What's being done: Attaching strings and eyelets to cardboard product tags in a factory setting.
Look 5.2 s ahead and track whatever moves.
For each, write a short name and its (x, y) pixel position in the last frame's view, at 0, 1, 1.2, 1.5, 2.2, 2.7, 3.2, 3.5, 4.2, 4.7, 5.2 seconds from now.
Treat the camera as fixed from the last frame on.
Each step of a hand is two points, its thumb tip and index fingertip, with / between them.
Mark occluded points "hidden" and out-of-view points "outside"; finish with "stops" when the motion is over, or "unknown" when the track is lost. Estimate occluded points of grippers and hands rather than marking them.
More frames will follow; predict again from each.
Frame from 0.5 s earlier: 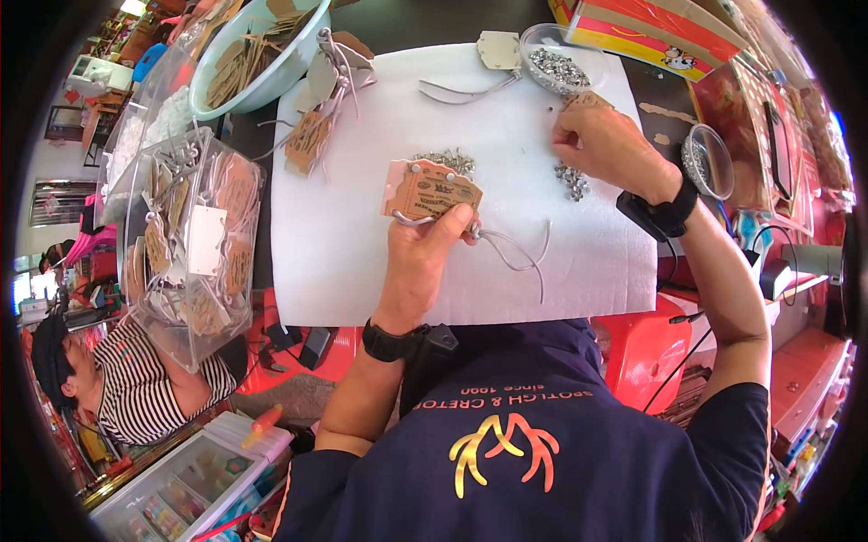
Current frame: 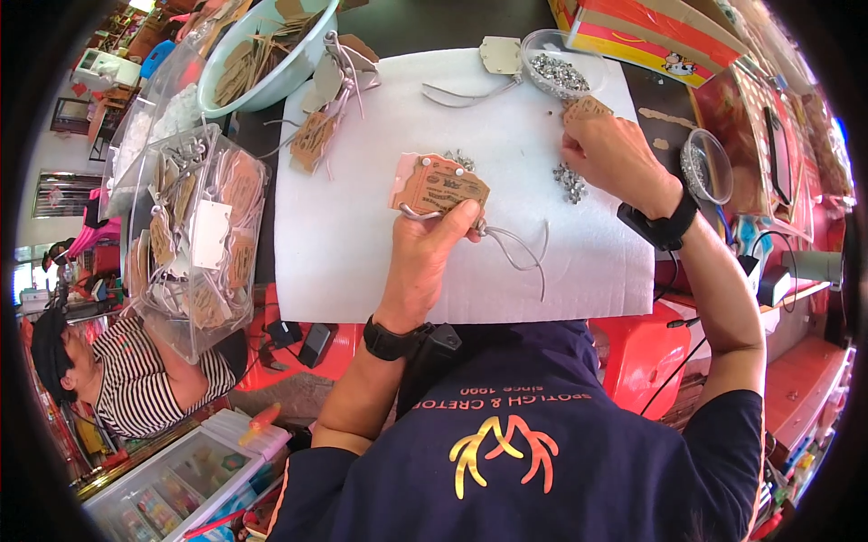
brown and white cardboard tag stack with grey string: (439, 188) (464, 174) (464, 172) (466, 175) (465, 180) (469, 183) (470, 185) (471, 186) (474, 186) (474, 191) (612, 196)
small silver metal eyelet: hidden (526, 189) (519, 188) (514, 185) (508, 187) (510, 188) (514, 192) (514, 194) (515, 196) hidden hidden
left hand: (470, 203)/(465, 181) (497, 187)/(493, 167) (493, 183)/(493, 167) (495, 184)/(499, 169) (498, 189)/(504, 177) unknown
right hand: (577, 149)/(584, 150) (541, 184)/(526, 193) (527, 189)/(521, 194) (522, 194)/(525, 191) (516, 194)/(517, 194) (518, 198)/(525, 195) (521, 199)/(523, 200) (521, 202)/(523, 202) (521, 204)/(527, 203) (525, 209)/(526, 208) (651, 221)/(638, 224)

